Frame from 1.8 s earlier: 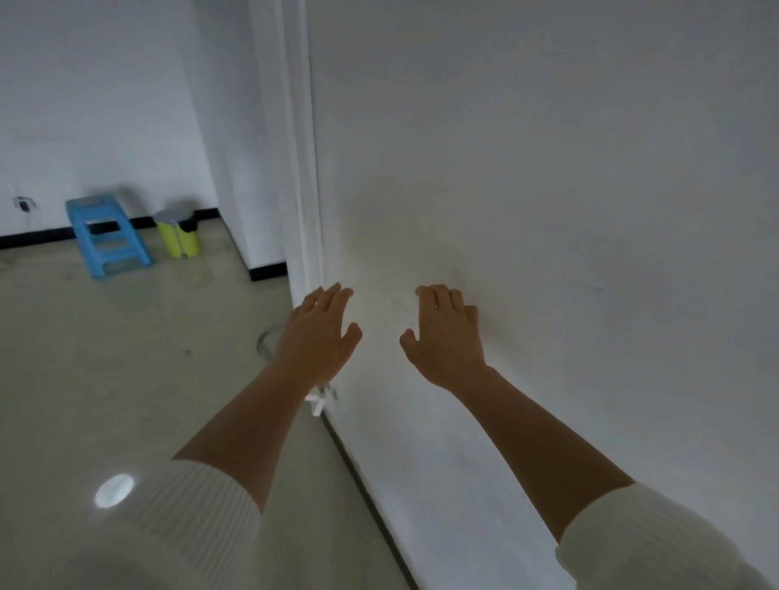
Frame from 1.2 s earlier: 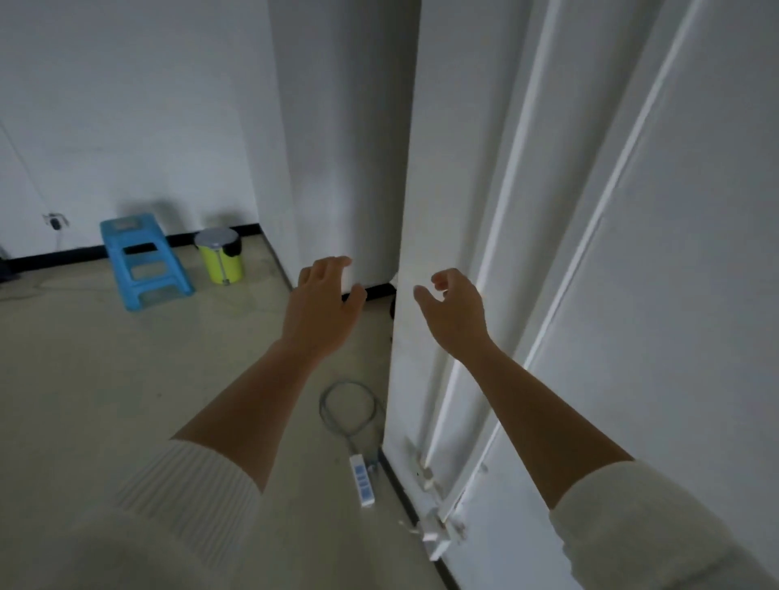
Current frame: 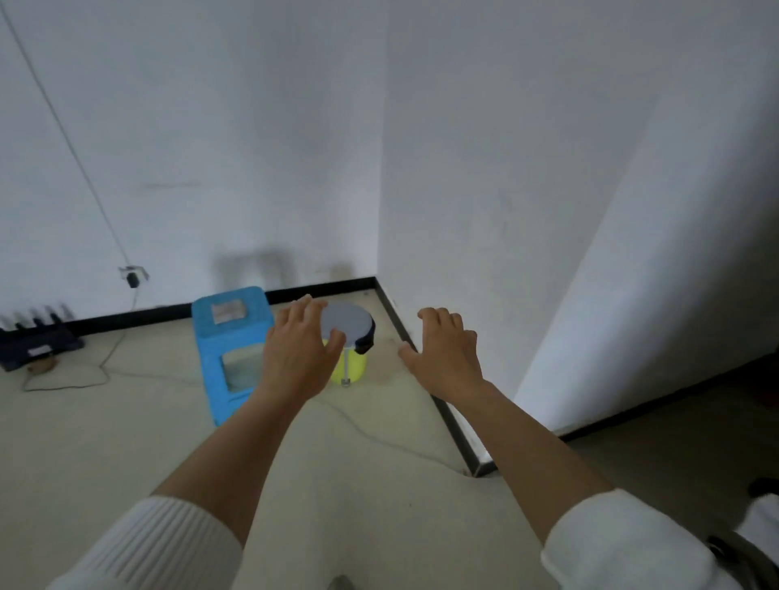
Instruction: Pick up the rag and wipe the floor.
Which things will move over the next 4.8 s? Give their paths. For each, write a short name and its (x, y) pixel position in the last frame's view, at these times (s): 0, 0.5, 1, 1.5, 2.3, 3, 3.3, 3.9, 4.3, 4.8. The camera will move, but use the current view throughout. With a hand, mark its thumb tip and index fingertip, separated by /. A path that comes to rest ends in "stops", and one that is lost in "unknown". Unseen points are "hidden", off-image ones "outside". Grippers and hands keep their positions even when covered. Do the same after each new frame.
folded gray rag: (229, 311) (229, 311) (229, 311) (229, 311) (245, 289) outside hidden hidden hidden hidden
left hand: (336, 327)/(322, 301) (218, 255)/(213, 247) (190, 284)/(190, 279) (201, 310)/(203, 308) (223, 301)/(227, 296) (227, 494)/(232, 533) unknown
right hand: (404, 338)/(420, 316) (269, 256)/(283, 244) (223, 288)/(239, 284) (215, 314)/(232, 301) (252, 287)/(245, 290) (158, 567)/(153, 569) unknown

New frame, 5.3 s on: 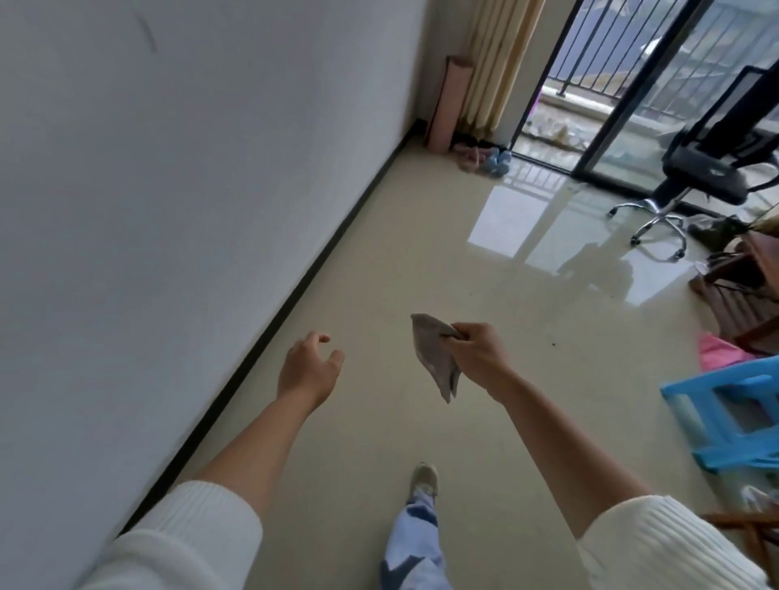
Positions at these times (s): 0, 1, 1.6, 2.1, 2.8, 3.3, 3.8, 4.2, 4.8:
folded gray rag: (436, 353) (430, 189) (399, 201) (386, 218) (366, 210) (377, 204) (393, 216) (403, 243) (420, 235)
left hand: (337, 348)/(328, 338) (392, 214)/(376, 214) (387, 224)/(375, 225) (375, 248)/(362, 249) (380, 242)/(364, 248) (378, 245)/(364, 247) (378, 250)/(366, 251) (392, 252)/(379, 255) (394, 256)/(382, 255)
right hand: (449, 344)/(445, 350) (435, 189)/(435, 189) (402, 200)/(401, 200) (386, 223)/(383, 225) (367, 216)/(364, 210) (380, 209)/(376, 206) (398, 220)/(391, 218) (414, 245)/(404, 245) (429, 239)/(419, 237)

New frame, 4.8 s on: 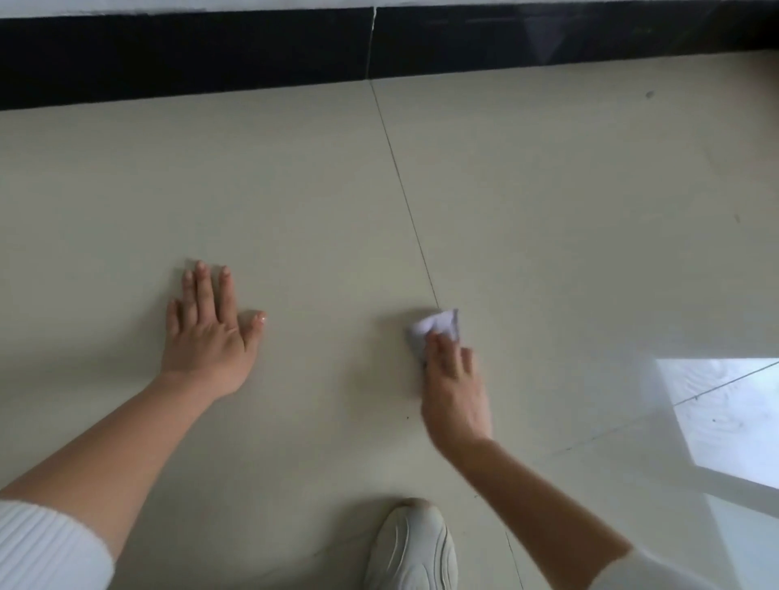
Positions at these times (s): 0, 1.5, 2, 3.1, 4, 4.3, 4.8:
folded gray rag: (437, 336) (103, 194) (115, 118) (315, 284) (478, 376) (343, 403) (468, 389)
left hand: (257, 313)/(221, 268) (148, 296)/(95, 260) outside (33, 327)/outside (129, 402)/(80, 359) (130, 405)/(87, 364) (136, 412)/(89, 371)
right hand: (446, 382)/(432, 331) (155, 202)/(92, 191) (140, 157)/(110, 115) (322, 333)/(323, 280) (470, 412)/(477, 372) (354, 470)/(340, 418) (445, 426)/(465, 380)

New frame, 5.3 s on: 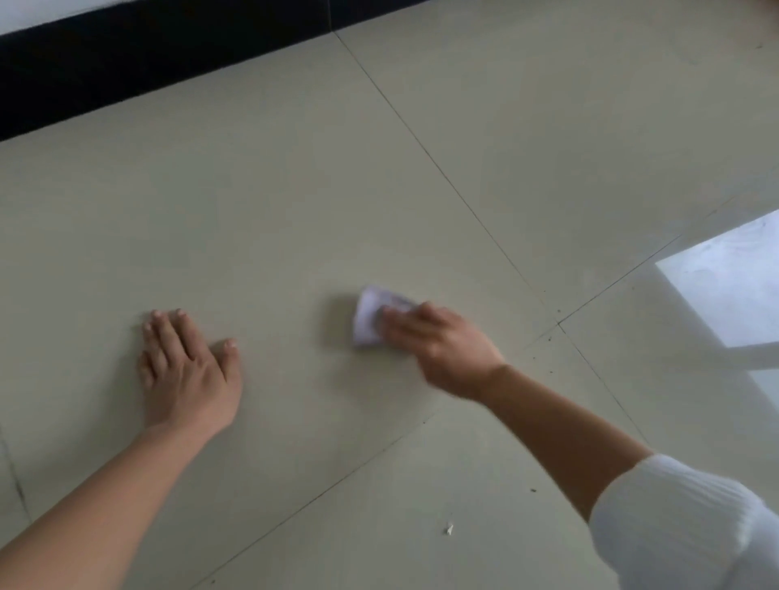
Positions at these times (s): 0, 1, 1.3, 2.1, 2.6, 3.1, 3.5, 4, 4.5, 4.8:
folded gray rag: (381, 316) (495, 352) (341, 403) (341, 287) (0, 415) (154, 238) outside (118, 338) (202, 423) (388, 345)
left hand: (226, 346)/(172, 322) (241, 384)/(199, 343) (230, 409)/(201, 358) (14, 494)/outside outside outside outside outside outside outside
right hand: (427, 340)/(387, 318) (508, 410)/(481, 366) (392, 437)/(349, 417) (360, 326)/(336, 285) (60, 453)/outside (164, 285)/(156, 239) (18, 422)/outside (148, 396)/(118, 342) (266, 470)/(208, 437) (392, 403)/(384, 348)

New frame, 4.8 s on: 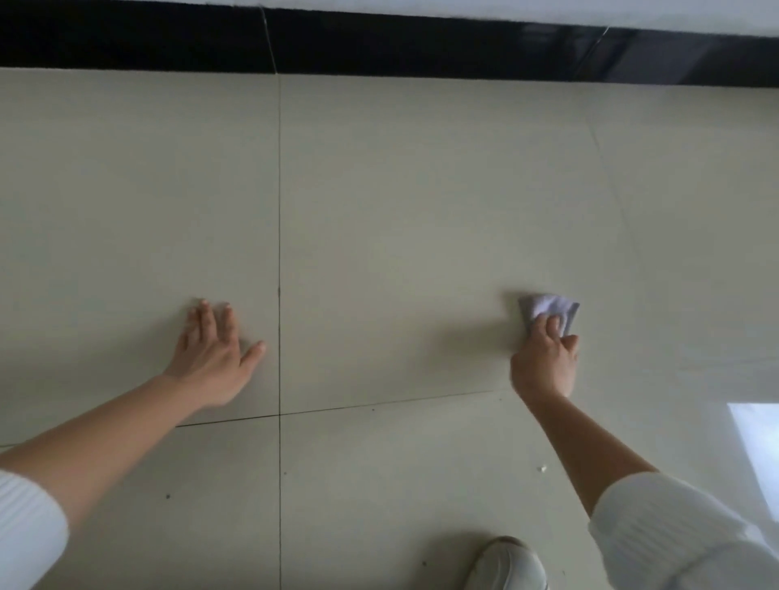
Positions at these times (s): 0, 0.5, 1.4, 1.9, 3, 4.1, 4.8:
folded gray rag: (550, 316) (429, 334) (351, 253) (206, 320) (214, 132) (218, 114) (197, 116)
left hand: (259, 340)/(223, 303) (267, 345)/(225, 308) (201, 337)/(184, 293) (75, 310)/(34, 286) (41, 265)/(14, 243) (45, 264)/(11, 241) (33, 265)/(0, 235)
right hand: (535, 358)/(541, 319) (465, 384)/(432, 346) (363, 288)/(356, 248) (254, 336)/(211, 319) (222, 161)/(214, 131) (223, 143)/(220, 107) (212, 137)/(198, 112)

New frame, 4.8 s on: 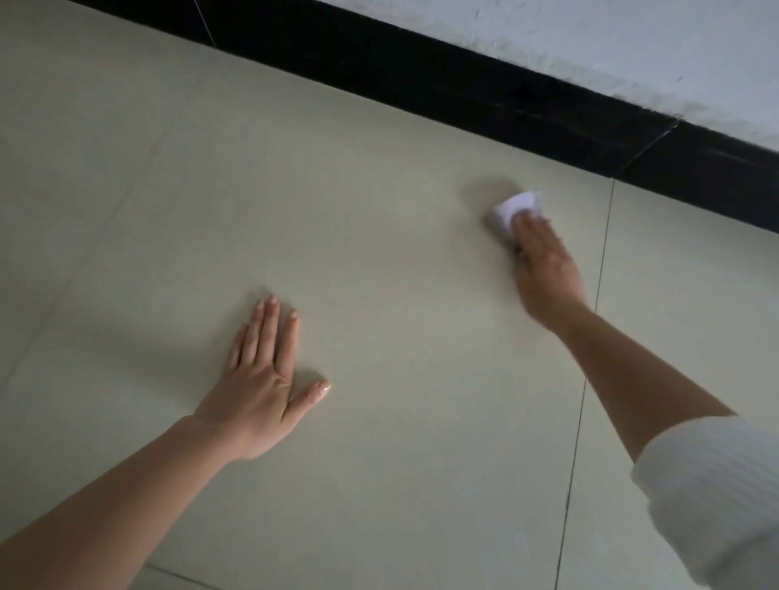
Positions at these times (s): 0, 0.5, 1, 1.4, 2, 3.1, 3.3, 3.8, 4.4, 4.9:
folded gray rag: (517, 217) (503, 153) (435, 197) (325, 278) (466, 323) outside (501, 451) (282, 429) (219, 261) (276, 251)
left hand: (323, 379)/(283, 308) (325, 368)/(287, 314) (323, 365)/(282, 312) (283, 386)/(239, 345) (228, 445)/(203, 404) (280, 518)/(230, 460) (275, 507)/(234, 461) (234, 434)/(197, 386) (41, 340)/(22, 290) (10, 306)/outside
right hand: (526, 248)/(519, 210) (494, 186)/(493, 150) (441, 224)/(432, 189) (357, 323)/(323, 275) (468, 365)/(465, 308) outside (558, 526)/(498, 454) (316, 481)/(277, 428) (219, 314)/(220, 259) (278, 300)/(275, 243)

